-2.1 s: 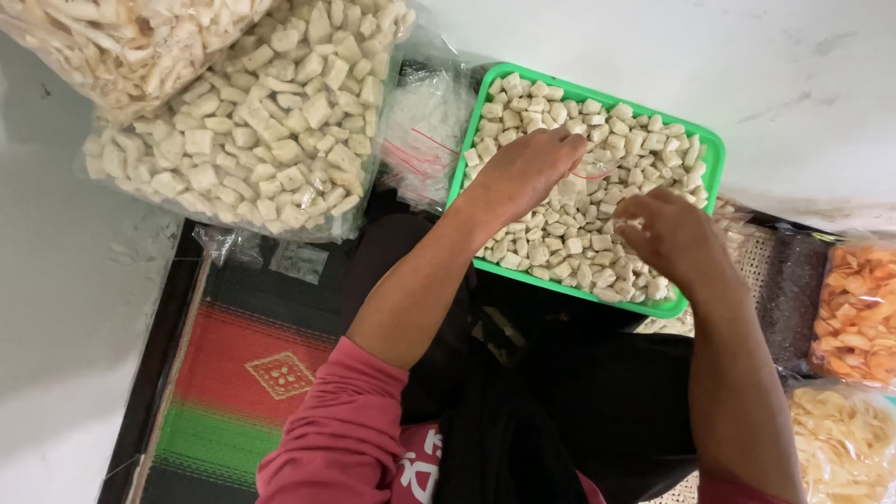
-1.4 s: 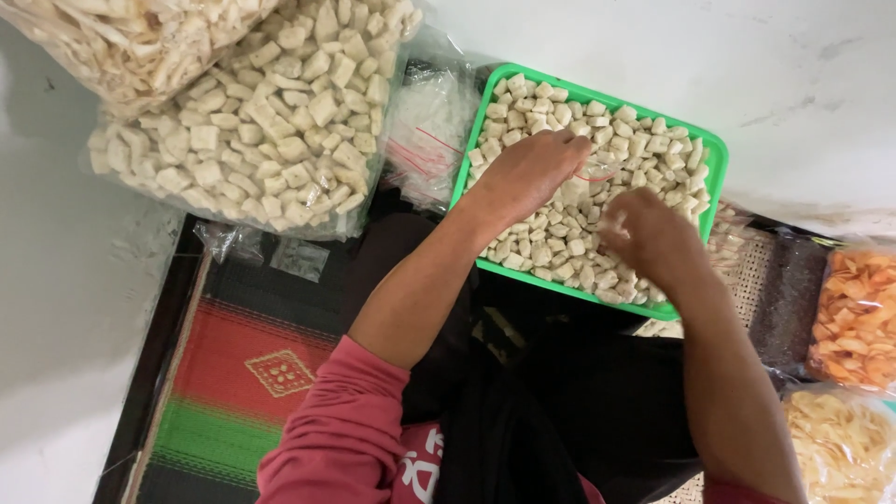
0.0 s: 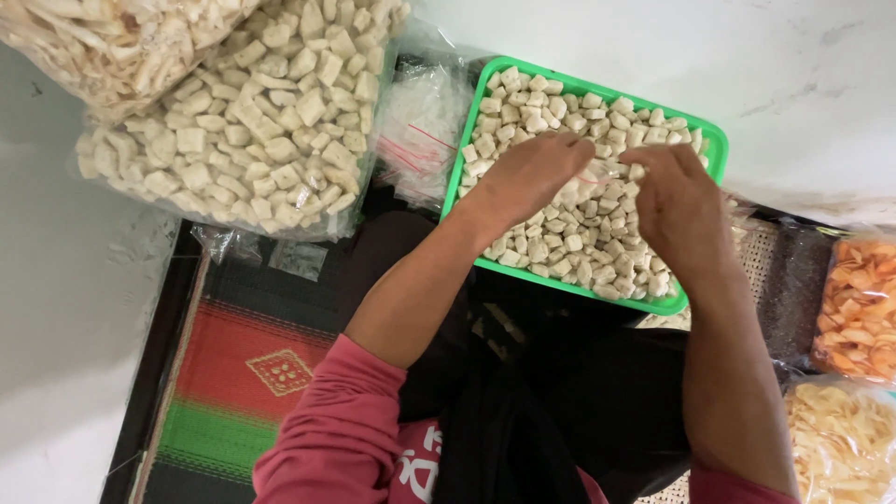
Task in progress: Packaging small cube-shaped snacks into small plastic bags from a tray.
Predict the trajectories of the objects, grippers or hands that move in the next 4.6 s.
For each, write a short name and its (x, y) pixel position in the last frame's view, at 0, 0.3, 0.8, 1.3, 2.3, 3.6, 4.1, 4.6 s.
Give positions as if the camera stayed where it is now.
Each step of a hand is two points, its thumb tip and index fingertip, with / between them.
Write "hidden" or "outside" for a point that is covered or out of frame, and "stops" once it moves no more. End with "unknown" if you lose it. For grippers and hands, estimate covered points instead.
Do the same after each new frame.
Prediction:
left hand: (582, 159)/(574, 183) (563, 167)/(565, 166) (558, 165)/(561, 164) (560, 171)/(569, 173) (561, 172)/(570, 165) (564, 169)/(561, 178) (567, 177)/(578, 182) (565, 168)/(578, 171)
right hand: (652, 174)/(624, 156) (577, 253)/(569, 232) (599, 205)/(602, 189) (590, 177)/(594, 171) (630, 183)/(618, 182) (621, 189)/(621, 187) (608, 166)/(596, 168) (648, 160)/(616, 145)

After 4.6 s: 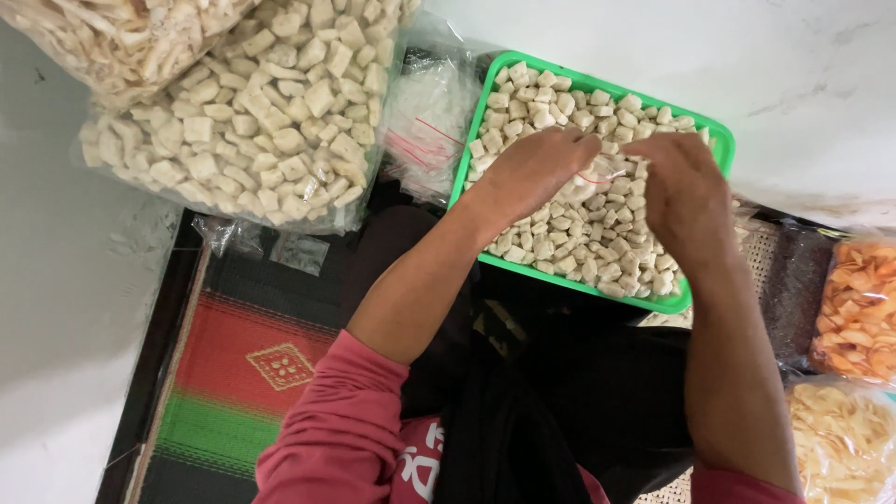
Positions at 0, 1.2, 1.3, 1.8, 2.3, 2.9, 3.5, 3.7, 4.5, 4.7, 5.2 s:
left hand: (571, 165)/(585, 168) (557, 169)/(570, 169) (559, 169)/(572, 168) (559, 171)/(569, 171) (571, 174)/(590, 175) (573, 174)/(582, 180) (563, 166)/(575, 163) (569, 166)/(575, 159) (571, 165)/(578, 166) (561, 159)/(578, 167) (553, 163)/(564, 167)
right hand: (655, 158)/(624, 143) (599, 223)/(592, 211) (600, 222)/(594, 209) (596, 221)/(594, 210) (613, 171)/(615, 158) (626, 176)/(599, 172) (610, 204)/(610, 191) (614, 194)/(615, 185) (587, 169)/(593, 168) (641, 147)/(629, 138) (595, 193)/(604, 182)

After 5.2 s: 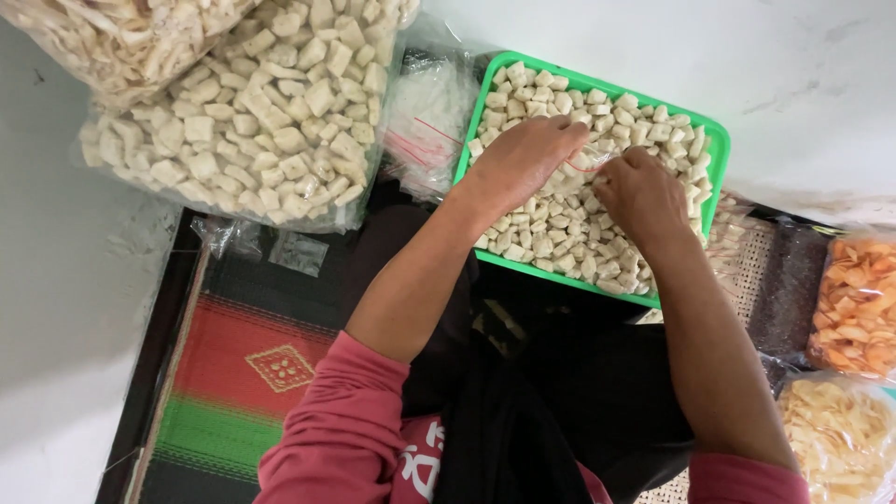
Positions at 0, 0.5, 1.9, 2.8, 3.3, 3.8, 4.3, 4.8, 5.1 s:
small clear zip bag with red seal: (587, 164) (585, 164) (573, 173) (577, 194) (590, 209) (803, 287) (739, 319) (790, 266) (771, 235)
left hand: (554, 159)/(565, 163) (553, 160)/(562, 164) (559, 168)/(565, 168) (577, 185)/(580, 172) (606, 192)/(596, 191) (614, 196)/(633, 188) (581, 243)/(593, 232) (512, 229)/(535, 208) (484, 220)/(509, 199)
right hand: (594, 190)/(603, 179) (598, 192)/(606, 187) (607, 158)/(594, 152) (587, 175)/(587, 172) (607, 201)/(613, 194) (820, 303)/(829, 302) (772, 330)/(762, 329) (817, 274)/(817, 269) (800, 241)/(797, 238)

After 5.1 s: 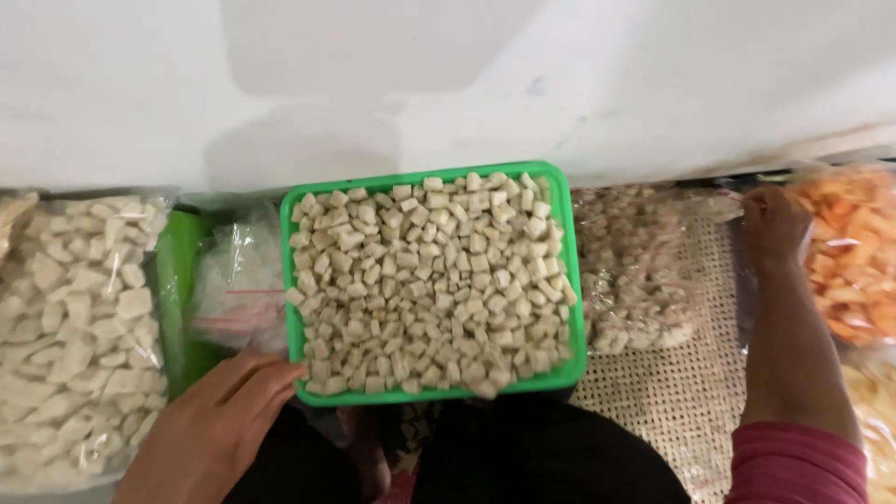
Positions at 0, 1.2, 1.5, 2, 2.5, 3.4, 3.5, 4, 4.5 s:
small clear zip bag with red seal: (715, 206) (671, 203) (670, 198) hidden hidden hidden hidden hidden hidden
small clear zip bag with red seal: hidden hidden hidden hidden hidden hidden (201, 286) (327, 268) (415, 262)
left hand: (289, 399)/(302, 370) (305, 388)/(323, 355) (366, 403)/(367, 392) outside outside outside outside (322, 297)/(213, 271) (411, 242)/(415, 228)
right hand: (749, 202)/(746, 198) (700, 191)/(704, 182) (706, 182)/(705, 174) (478, 207)/(463, 207) (246, 267)/(223, 273) (243, 298)/(242, 295) (190, 299)/(194, 250) (306, 229)/(311, 213) (422, 226)/(426, 214)

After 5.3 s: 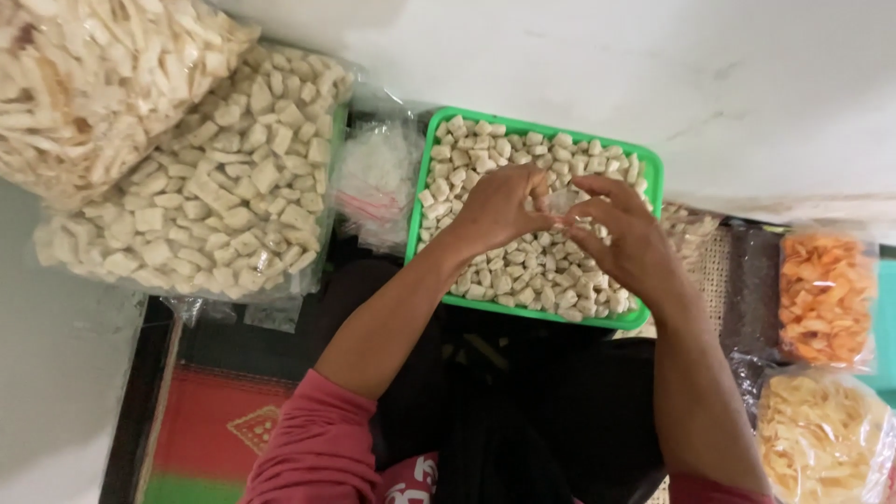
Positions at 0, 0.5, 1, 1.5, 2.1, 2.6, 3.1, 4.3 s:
small clear zip bag with red seal: (561, 206) (565, 229) (543, 163) (530, 154) (538, 163) (535, 183) (555, 205) (538, 185)
left hand: (562, 222)/(542, 209) (563, 225)/(564, 213) (513, 171)/(514, 169) (511, 154)/(509, 160) (512, 167)/(515, 170) (517, 185)/(520, 188) (529, 209)/(529, 209) (533, 185)/(520, 188)
right hand: (565, 228)/(566, 217) (565, 232)/(571, 223) (551, 325)/(538, 295) (519, 221)/(520, 194) (576, 240)/(567, 226) (537, 241)/(543, 213) (568, 206)/(579, 187) (609, 245)/(602, 232)

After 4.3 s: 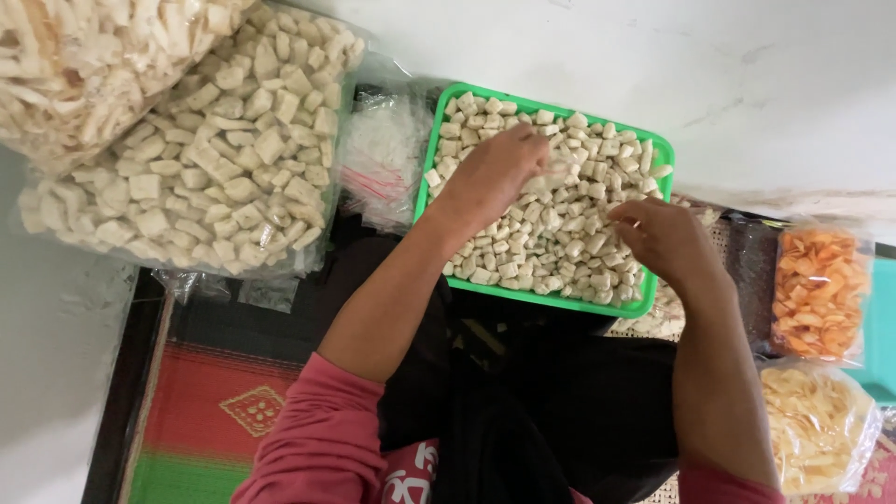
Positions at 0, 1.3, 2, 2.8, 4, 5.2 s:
small clear zip bag with red seal: (552, 169) (570, 191) (552, 206) (552, 212) (537, 183) (555, 206)
left hand: (547, 170)/(533, 171) (553, 197)/(549, 198) (546, 198)/(545, 191) (549, 206)/(552, 196) (529, 175)/(527, 170) (539, 191)/(547, 192)
right hand: (617, 234)/(611, 222) (592, 187)/(590, 172) (579, 208)/(578, 185) (564, 226)/(572, 208) (534, 219)/(535, 206) (574, 192)/(564, 186)

